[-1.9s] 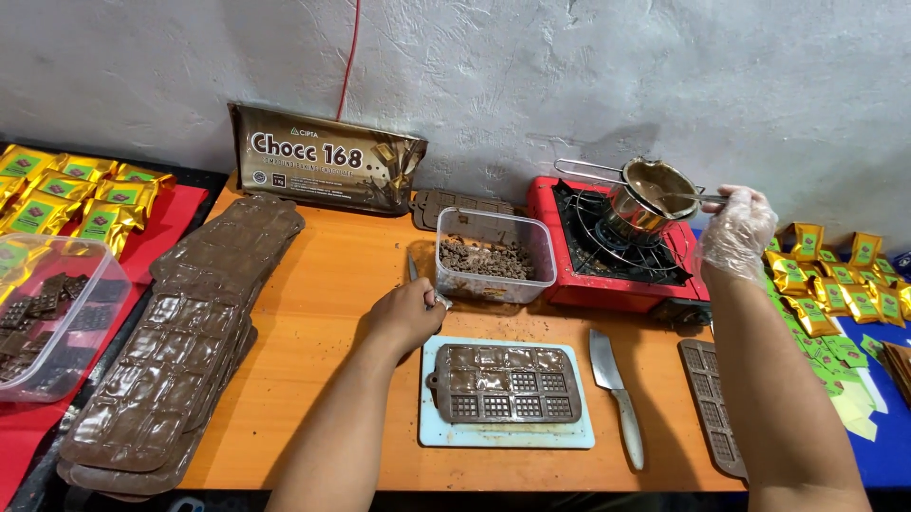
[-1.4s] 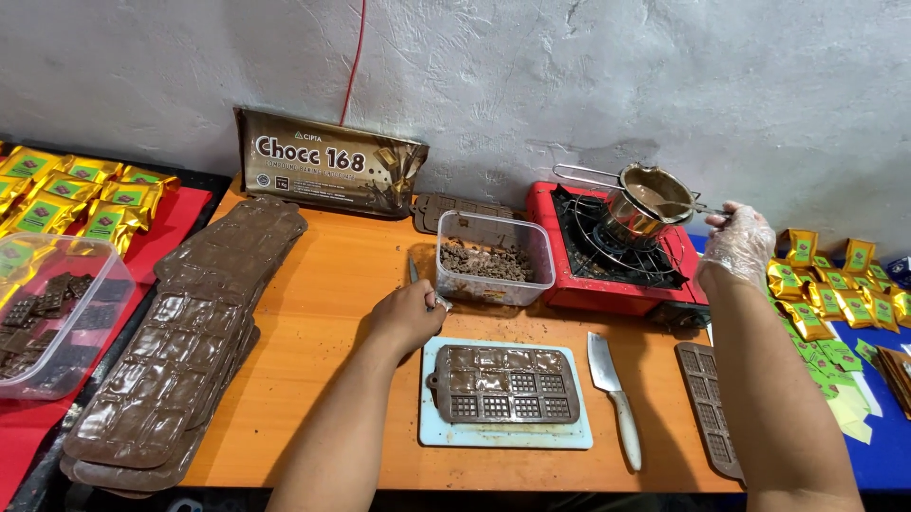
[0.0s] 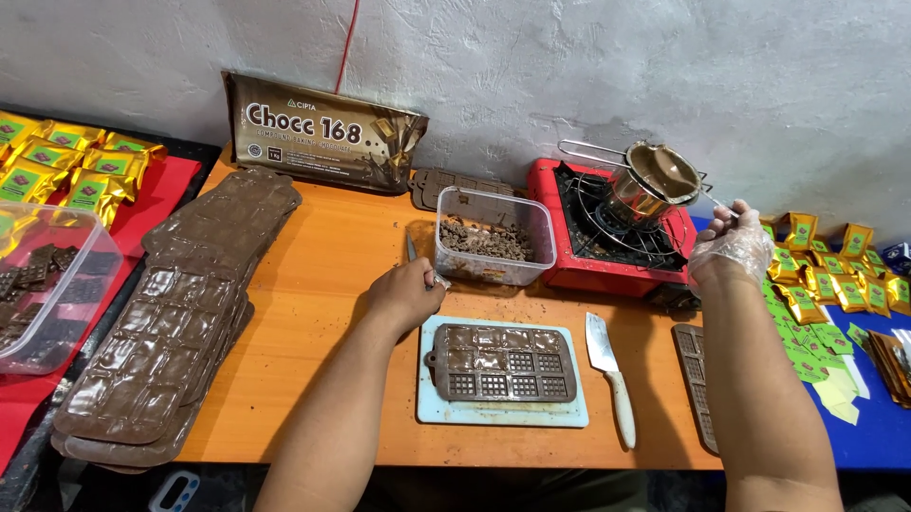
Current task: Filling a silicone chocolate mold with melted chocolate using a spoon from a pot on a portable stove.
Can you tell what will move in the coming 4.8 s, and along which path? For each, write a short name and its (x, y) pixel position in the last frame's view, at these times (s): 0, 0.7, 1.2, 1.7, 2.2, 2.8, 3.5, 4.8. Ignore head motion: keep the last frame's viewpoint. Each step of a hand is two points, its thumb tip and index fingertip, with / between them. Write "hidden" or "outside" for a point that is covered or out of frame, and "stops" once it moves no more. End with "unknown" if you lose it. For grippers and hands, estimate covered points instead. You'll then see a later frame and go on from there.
metal spoon: (695, 186) (686, 192) (568, 329) (550, 332) (540, 323) (554, 331) (555, 334) (550, 329)
right hand: (737, 214)/(740, 206) (751, 209)/(743, 214) (633, 297)/(617, 313) (584, 315)/(572, 331) (562, 304)/(543, 318) (583, 321)/(569, 332) (588, 314)/(570, 328) (586, 309)/(568, 327)

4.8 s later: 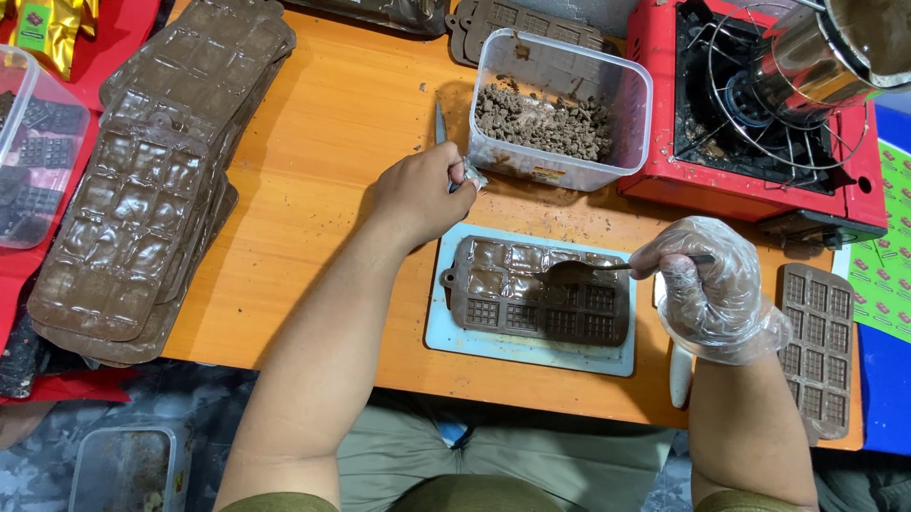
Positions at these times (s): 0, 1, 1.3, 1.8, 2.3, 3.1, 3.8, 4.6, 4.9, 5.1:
metal spoon: (609, 267) (626, 268) (618, 267) (622, 272) (622, 284) (622, 283) (621, 280) (609, 275) (619, 276) (623, 276)
right hand: (674, 253)/(637, 266) (693, 246)/(655, 267) (682, 250)/(645, 265) (680, 260)/(652, 274) (677, 269)/(643, 283) (674, 273)/(640, 283) (676, 272)/(643, 280) (661, 279)/(629, 281) (673, 275)/(641, 278) (675, 274)/(644, 279)

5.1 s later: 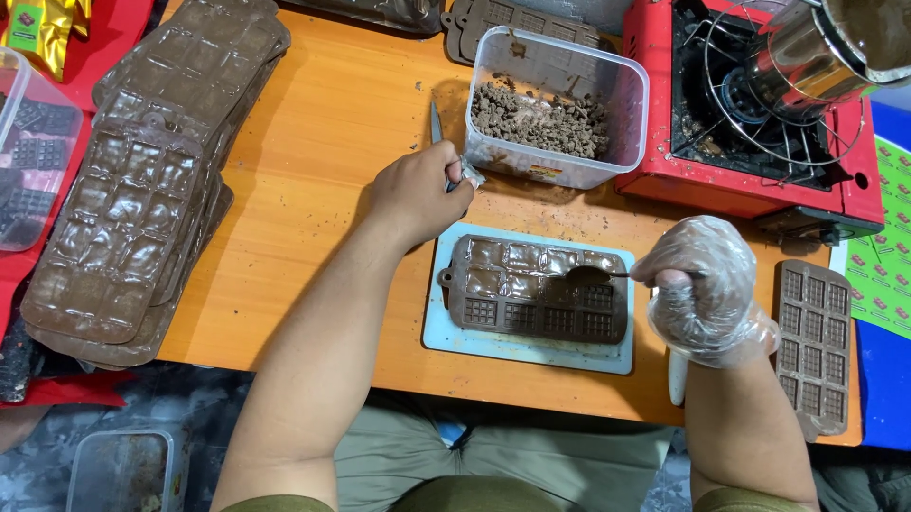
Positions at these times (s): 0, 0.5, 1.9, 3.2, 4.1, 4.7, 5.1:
metal spoon: (619, 274) (623, 280) (805, 183) outside outside (777, 180) (635, 240)
left hand: (464, 188)/(450, 190) (464, 187)/(452, 188) (456, 166)/(441, 172) (445, 157)/(430, 168) (443, 154)/(428, 166) (452, 151)/(433, 163) (449, 159)/(434, 166)
right hand: (671, 271)/(640, 278) (685, 269)/(649, 282) outside/(902, 177) outside outside (907, 179)/(870, 186) (745, 171)/(692, 203)

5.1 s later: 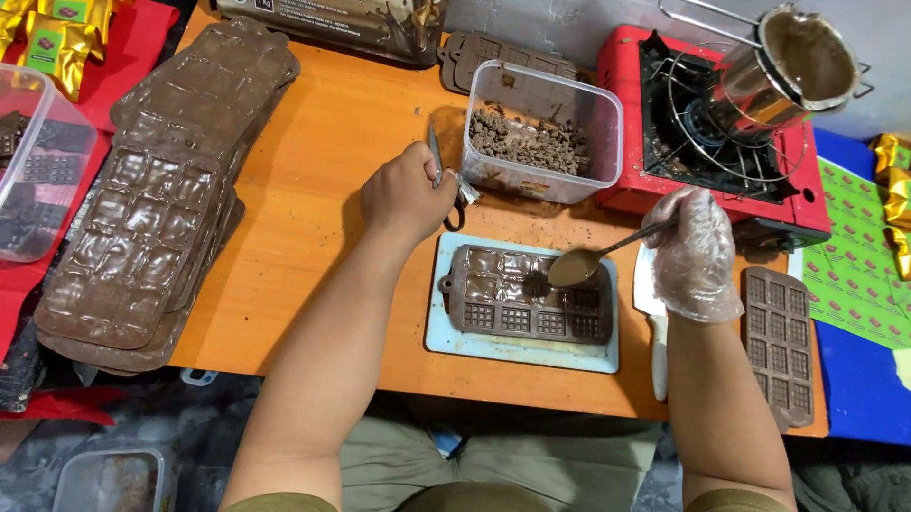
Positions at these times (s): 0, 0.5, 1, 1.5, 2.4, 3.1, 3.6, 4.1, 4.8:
metal spoon: (612, 247) (602, 272) (605, 264) (611, 265) (620, 269) (618, 271) (623, 269) (623, 265) (616, 266)
right hand: (703, 185)/(660, 214) (666, 231)/(637, 267) (680, 229)/(644, 258) (685, 226)/(653, 257) (680, 223)/(654, 255) (678, 230)/(656, 254) (695, 229)/(669, 251) stops

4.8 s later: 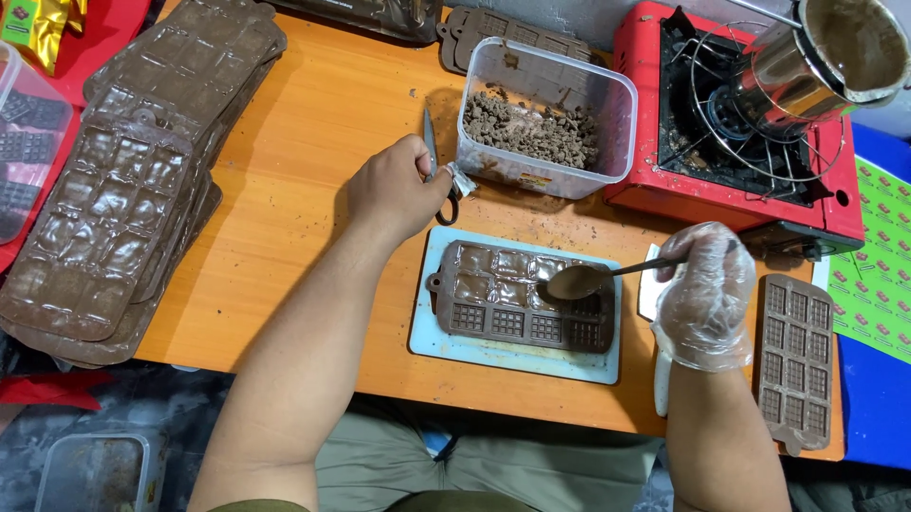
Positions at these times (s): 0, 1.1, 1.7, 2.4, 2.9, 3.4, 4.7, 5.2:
metal spoon: (618, 272) (650, 279) (637, 278) (643, 273) (812, 207) outside (910, 63) (874, 71)
right hand: (706, 234)/(671, 255) (750, 235)/(713, 259) (712, 248)/(685, 267) (722, 221)/(703, 253) outside/(905, 215) outside outside outside

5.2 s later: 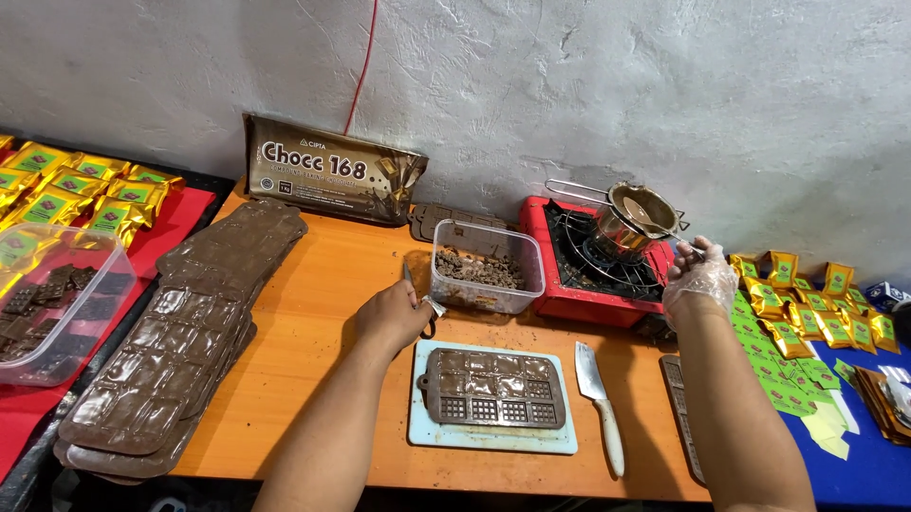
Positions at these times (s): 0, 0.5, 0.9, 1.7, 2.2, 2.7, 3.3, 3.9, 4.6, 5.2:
metal spoon: (660, 229) (686, 216) (642, 277) (580, 359) (577, 359) (584, 359) (587, 360) (586, 362) stops
left hand: (426, 308)/(413, 315) (428, 308)/(414, 314) (430, 305)/(418, 314) (422, 306)/(419, 313) (421, 297)/(422, 314) stops
right hand: (712, 246)/(698, 241) (737, 244)/(730, 237) (705, 269)/(694, 277) (617, 316)/(607, 347) (610, 320)/(601, 352) (618, 320)/(610, 351) (626, 332)/(614, 346) (624, 334)/(612, 348) (618, 331)/(609, 349) (621, 317)/(610, 353)

